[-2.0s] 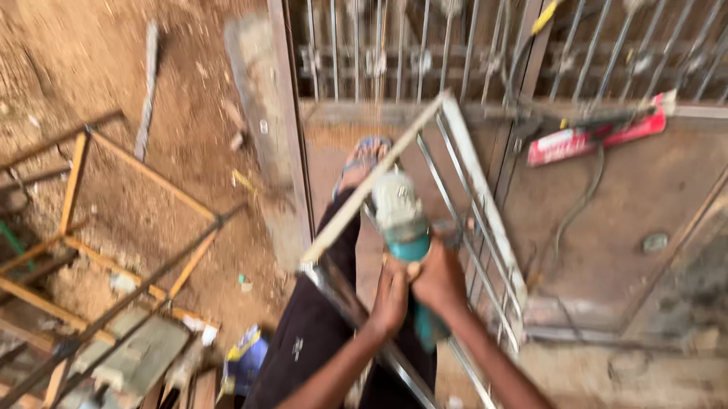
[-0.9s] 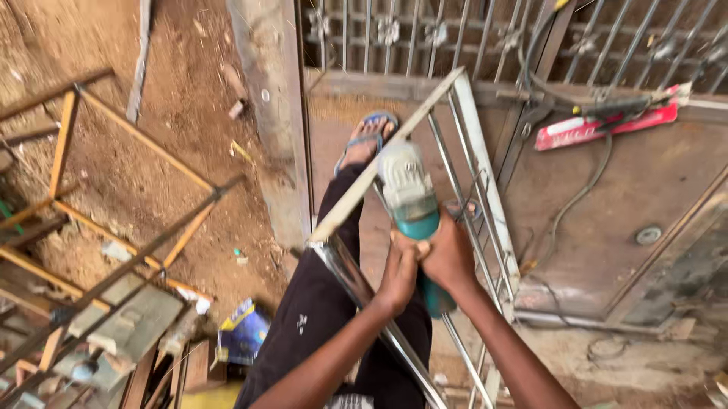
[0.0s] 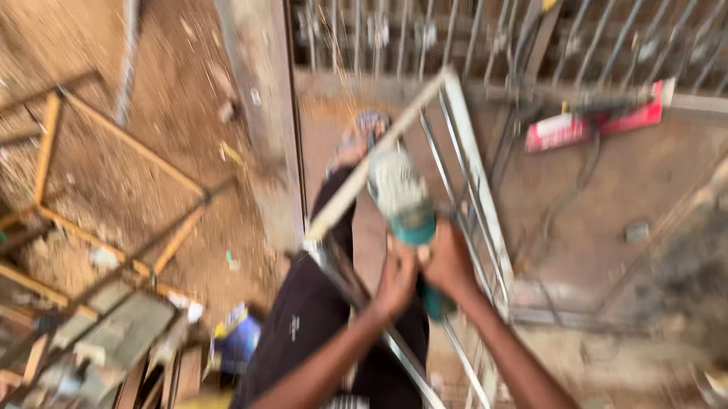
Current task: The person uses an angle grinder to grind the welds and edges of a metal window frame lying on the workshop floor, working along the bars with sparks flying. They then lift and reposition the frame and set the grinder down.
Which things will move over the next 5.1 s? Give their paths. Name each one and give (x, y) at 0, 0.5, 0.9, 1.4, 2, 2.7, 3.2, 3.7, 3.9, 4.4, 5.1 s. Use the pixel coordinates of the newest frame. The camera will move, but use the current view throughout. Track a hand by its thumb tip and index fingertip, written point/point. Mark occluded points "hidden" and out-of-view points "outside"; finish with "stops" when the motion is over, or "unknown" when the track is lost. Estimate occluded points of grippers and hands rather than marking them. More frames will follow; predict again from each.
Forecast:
teal and grey angle grinder: (412, 225) (418, 216) (460, 176) (439, 184) (438, 172) (439, 173) (434, 176) (439, 175) (436, 179) (440, 177) (437, 168)
left hand: (408, 242)/(419, 228) (414, 238)/(417, 231) (478, 195)/(451, 187) (452, 196)/(438, 192) (451, 182)/(446, 179) (449, 194)/(445, 196) (441, 192)/(436, 186) (442, 183)/(443, 183) (444, 188)/(438, 187) (447, 183)/(441, 180) (444, 180)/(443, 184)
right hand: (392, 241)/(400, 219) (401, 233)/(413, 224) (438, 185)/(450, 189) (420, 198)/(439, 187) (422, 187)/(448, 174) (433, 189)/(449, 183) (432, 188)/(442, 182) (429, 187)/(447, 184) (425, 188)/(444, 179) (429, 189)/(450, 183) (436, 181)/(450, 180)

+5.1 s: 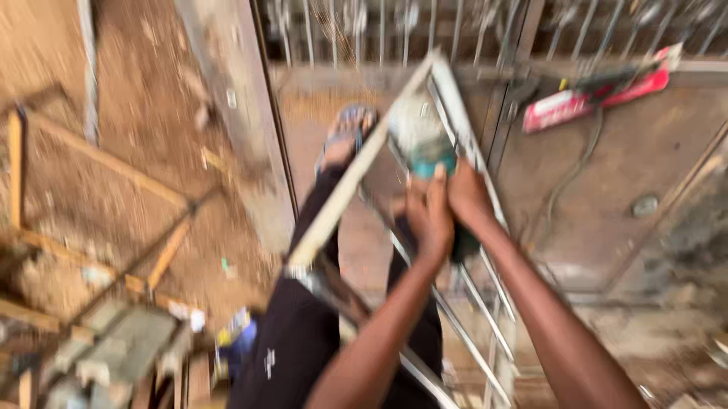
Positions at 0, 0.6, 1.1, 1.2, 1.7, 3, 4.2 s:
left hand: (439, 175)/(439, 178) (436, 175)/(439, 183) (427, 174)/(429, 176) (427, 169)/(430, 172) (442, 167)/(423, 165) (443, 178)/(415, 169) (436, 176)/(419, 172)
right hand: (431, 174)/(446, 172) (421, 184)/(442, 177) (414, 178)/(438, 167) (408, 177)/(439, 167) (411, 171)/(423, 159) (431, 159)/(426, 149) (409, 179)/(420, 165)

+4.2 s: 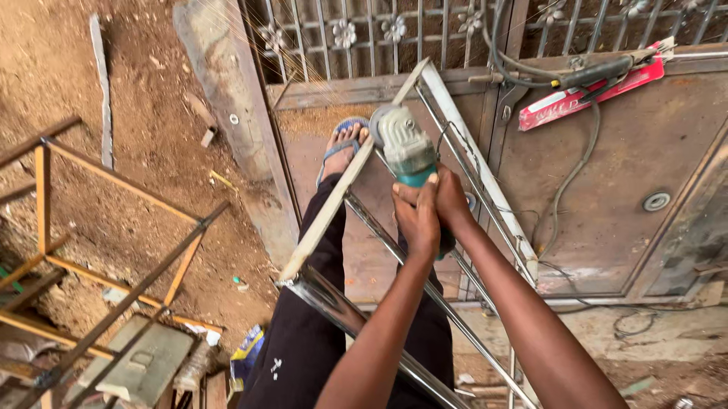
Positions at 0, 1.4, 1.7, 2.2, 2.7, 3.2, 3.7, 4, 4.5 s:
right hand: (405, 185)/(417, 171) (420, 177)/(429, 163) (427, 170)/(433, 161) (435, 173)/(433, 167) (433, 173)/(431, 168) (412, 186)/(427, 172) (420, 184)/(430, 173) (431, 178)/(431, 175) (420, 181)/(424, 175)

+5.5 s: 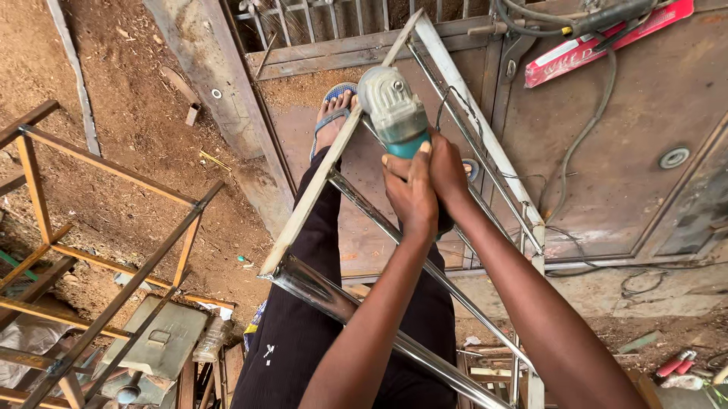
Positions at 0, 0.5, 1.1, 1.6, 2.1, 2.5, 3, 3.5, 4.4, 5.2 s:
teal and grey angle grinder: (406, 140) (413, 161) (419, 154) (425, 116) (411, 116) stops
left hand: (423, 149)/(400, 148) (433, 167)/(407, 171) (434, 158)/(411, 166) (442, 115)/(411, 126) (419, 122)/(396, 130) (415, 119)/(396, 126) (414, 110)/(396, 122) (411, 106)/(400, 115) (415, 113)/(402, 122) (415, 108)/(405, 122)
right hand: (415, 152)/(418, 143) (430, 166)/(424, 172) (423, 164)/(427, 167) (405, 122)/(422, 135) (394, 125)/(412, 128) (391, 123)/(409, 129) (397, 117)/(412, 121) (398, 113)/(416, 127) (403, 114)/(415, 123) (393, 122)/(416, 127)

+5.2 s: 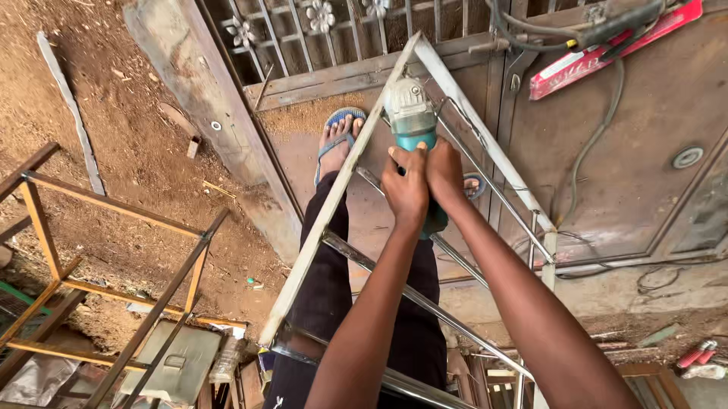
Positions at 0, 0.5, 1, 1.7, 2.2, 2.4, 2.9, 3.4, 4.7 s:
teal and grey angle grinder: (415, 140) (417, 141) (417, 142) (413, 144) (415, 142) (416, 144) (410, 139) (443, 105) (427, 93)
left hand: (421, 137)/(410, 148) (426, 135)/(412, 150) (426, 138)/(414, 151) (421, 145)/(409, 155) (424, 142)/(412, 151) (423, 139)/(412, 154) (418, 139)/(407, 147) (460, 95)/(428, 104) (438, 80)/(420, 93)
right hand: (398, 147)/(421, 148) (411, 143)/(424, 156) (401, 148)/(422, 149) (392, 153)/(415, 152) (399, 147)/(417, 143) (404, 142)/(424, 144) (390, 145)/(415, 142) (415, 100)/(436, 119) (407, 96)/(437, 101)

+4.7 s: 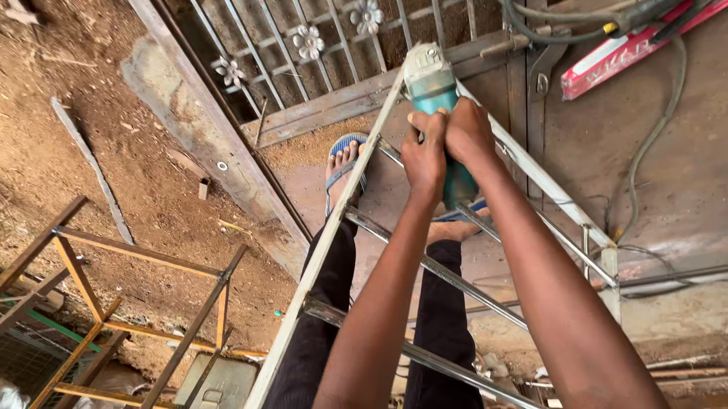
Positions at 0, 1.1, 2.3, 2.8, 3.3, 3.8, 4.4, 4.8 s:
teal and grey angle grinder: (437, 109) (448, 106) (446, 108) (442, 102) (443, 108) (448, 115) (449, 132) (447, 136)
left hand: (444, 96)/(428, 110) (454, 95)/(433, 108) (453, 95)/(436, 112) (444, 89)/(436, 104) (451, 98)/(435, 110) (455, 105)/(443, 117) (452, 123)/(440, 134) (446, 128)/(441, 140)
right hand: (414, 115)/(451, 115) (420, 116)/(445, 124) (423, 119)/(447, 124) (421, 116)/(444, 121) (424, 122)/(448, 128) (432, 128)/(457, 133) (431, 150)/(457, 140) (430, 156)/(465, 138)

